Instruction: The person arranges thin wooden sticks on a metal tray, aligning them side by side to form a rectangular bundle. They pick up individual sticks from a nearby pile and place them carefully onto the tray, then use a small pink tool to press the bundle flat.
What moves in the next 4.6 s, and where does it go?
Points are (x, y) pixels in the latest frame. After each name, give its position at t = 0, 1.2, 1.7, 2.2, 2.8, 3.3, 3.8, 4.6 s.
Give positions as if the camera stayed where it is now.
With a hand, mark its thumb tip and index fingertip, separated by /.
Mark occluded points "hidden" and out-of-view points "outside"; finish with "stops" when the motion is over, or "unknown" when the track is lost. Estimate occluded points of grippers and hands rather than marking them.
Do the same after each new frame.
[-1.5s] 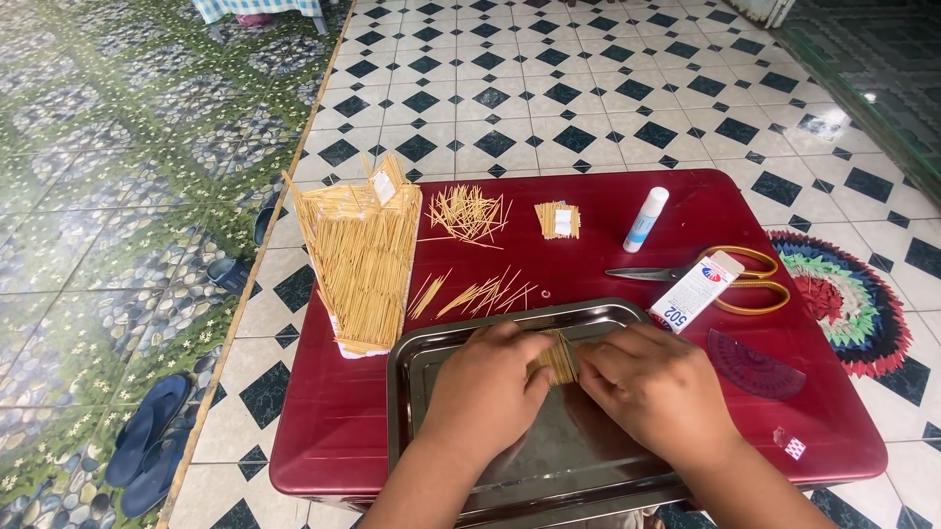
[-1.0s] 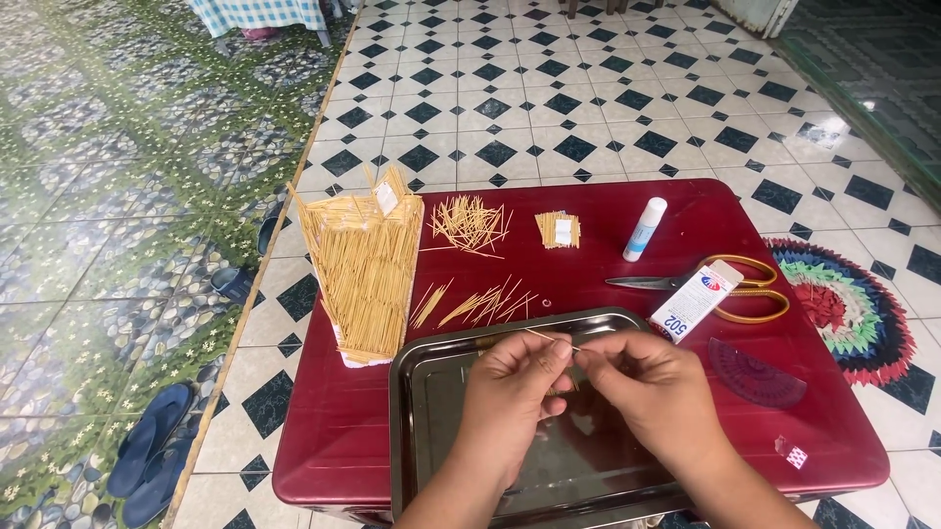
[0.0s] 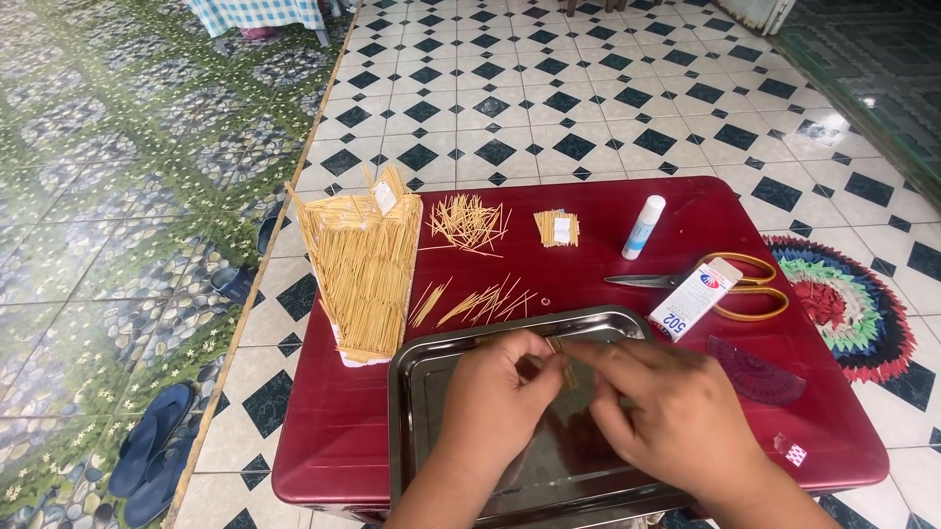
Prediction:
thin wooden stick: (560, 348) (560, 348) (545, 350) (567, 345) (546, 345) (574, 370) (582, 372) (578, 363)
left hand: (561, 361)/(556, 371) (554, 353)/(555, 354) (555, 354)/(555, 357) (569, 364)/(570, 370) (560, 353)/(556, 363) (586, 377)/(575, 395) (587, 384)/(582, 395) (579, 377)/(574, 382)
right hand: (601, 376)/(570, 348) (599, 385)/(573, 366) (598, 384)/(575, 341) (585, 382)/(567, 320) (585, 389)/(570, 366) (582, 366)/(582, 376) (588, 360)/(590, 370) (592, 352)/(588, 354)

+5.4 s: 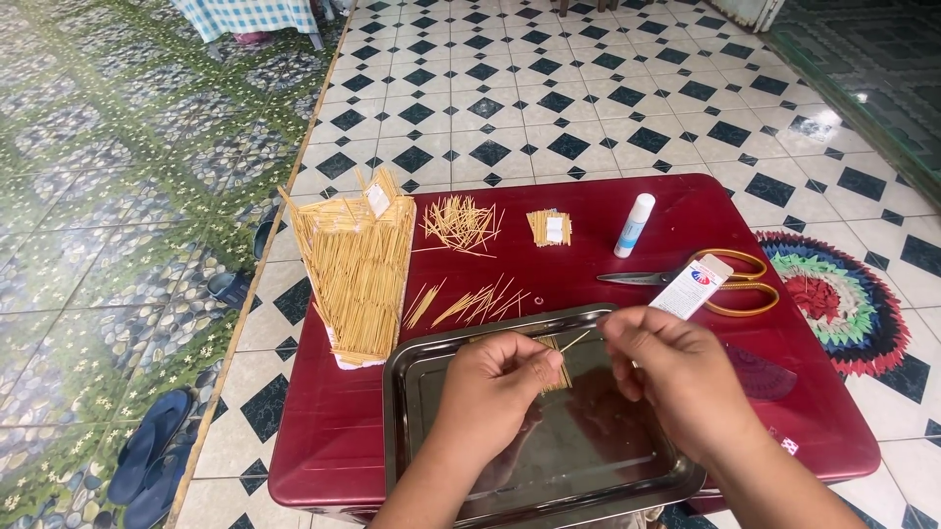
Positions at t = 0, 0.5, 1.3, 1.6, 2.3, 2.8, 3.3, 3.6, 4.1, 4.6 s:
left hand: (559, 358)/(561, 366) (559, 355)/(560, 356) (564, 359)/(565, 366) (565, 361)/(564, 367) (555, 359)/(554, 353) (530, 345)/(533, 332) (535, 352)/(539, 331) (547, 361)/(550, 346) stops
right hand: (610, 328)/(601, 332) (601, 337)/(599, 346) (601, 332)/(599, 341) (586, 350)/(584, 359) (595, 350)/(595, 351) (575, 361)/(588, 367) (573, 372)/(583, 381) (574, 376)/(588, 390) (573, 387)/(578, 388) (576, 388)/(570, 379)

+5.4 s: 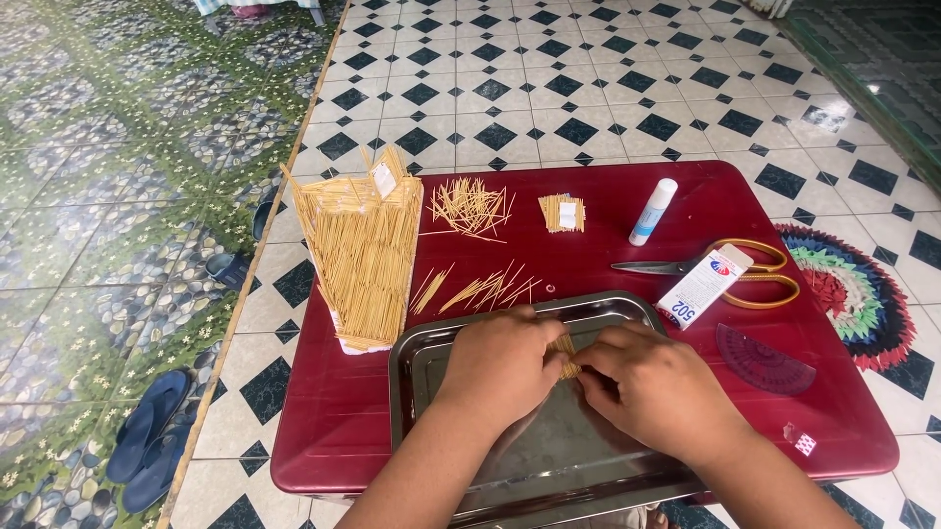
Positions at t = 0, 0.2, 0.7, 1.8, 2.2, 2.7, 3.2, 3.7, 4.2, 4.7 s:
left hand: (563, 357)/(559, 338) (566, 363)/(558, 338) (569, 364)/(560, 334) (566, 362)/(557, 354) (568, 361)/(556, 357) (568, 362)/(555, 358) (544, 356)/(550, 358) (542, 360)/(552, 363) (559, 345)/(553, 357) (532, 357)/(565, 344)
right hand: (584, 376)/(577, 364) (584, 372)/(581, 364) (583, 372)/(580, 363) (590, 377)/(569, 361) (586, 373)/(570, 357) (587, 375)/(574, 366) (590, 377)/(593, 377) (586, 378)/(596, 380) (592, 379)/(595, 382) (747, 389)/(772, 342)

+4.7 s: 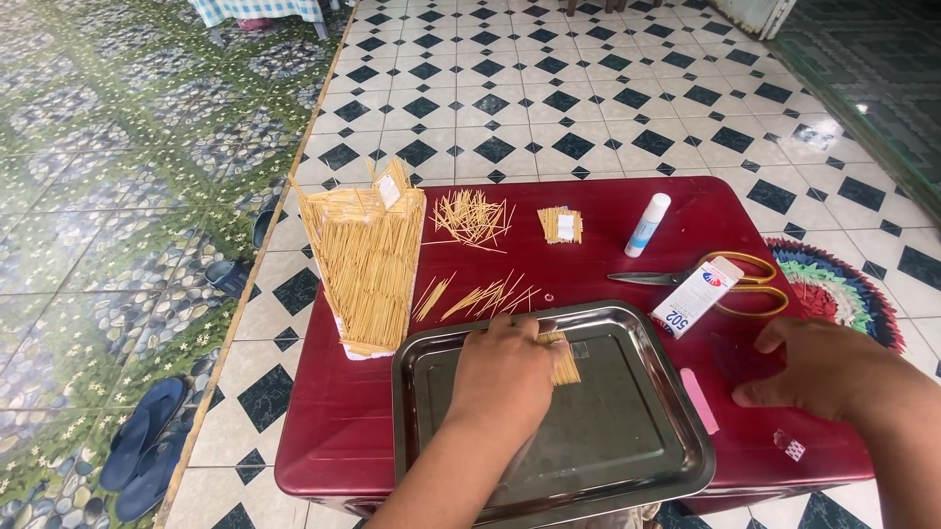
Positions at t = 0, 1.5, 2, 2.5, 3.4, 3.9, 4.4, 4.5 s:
purple plastic protractor: (747, 367) (543, 331) (555, 346) (564, 345) (569, 346) stops
left hand: (531, 365)/(562, 352) (543, 347)/(546, 318) (540, 361)/(544, 355) (537, 359)/(540, 355) (551, 363)/(555, 356) stops
right hand: (738, 398)/(762, 352) (567, 343)/(562, 342) (564, 350)/(572, 353) (587, 348)/(589, 350) (583, 351)/(597, 360) (587, 352)/(592, 354) (586, 346)/(580, 345) (593, 341)/(584, 334)

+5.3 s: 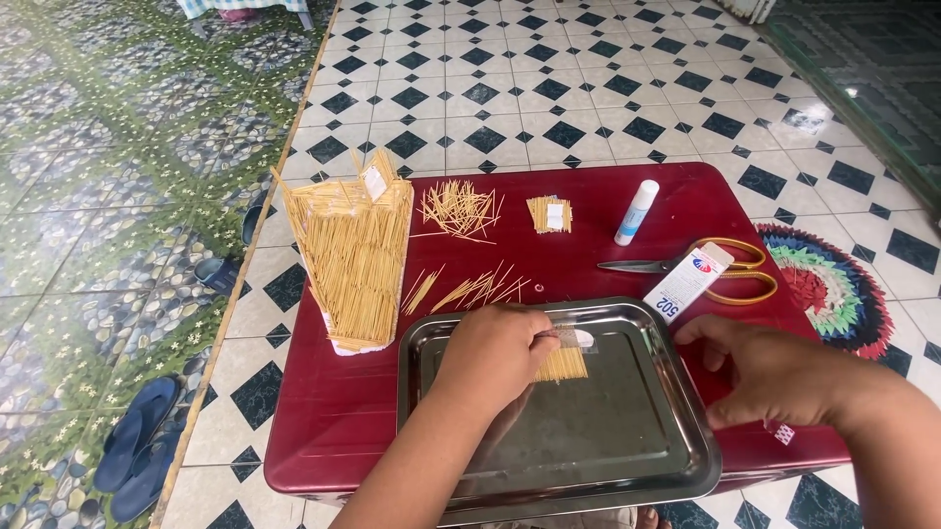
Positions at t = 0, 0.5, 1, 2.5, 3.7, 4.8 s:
purple plastic protractor: (565, 338) (565, 337) (565, 337) (565, 339) (563, 337) (551, 318)
small pink tool: hidden (713, 375) (716, 341) (572, 318) (596, 305) (627, 302)
right hand: (702, 431)/(673, 355) (708, 384)/(728, 365) (733, 350)/(751, 350) (569, 317)/(568, 310) (594, 309)/(602, 294) (631, 302)/(637, 294)

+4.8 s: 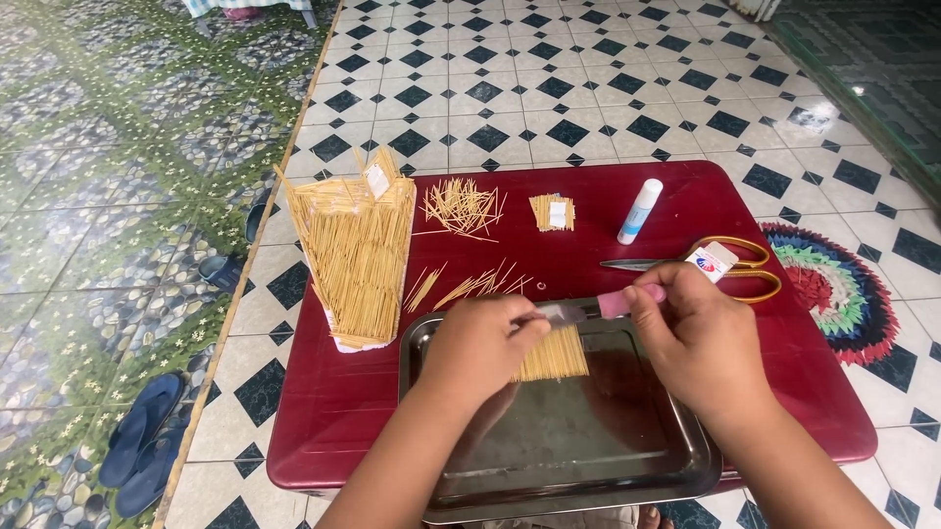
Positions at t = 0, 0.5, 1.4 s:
purple plastic protractor: (553, 316) (508, 279) (504, 281)
small pink tool: (629, 300) (580, 339) (601, 325)
left hand: (539, 341)/(539, 335) (498, 292)/(497, 299) (498, 297)/(501, 297)
right hand: (633, 300)/(640, 292) (579, 343)/(575, 336) (604, 323)/(596, 324)

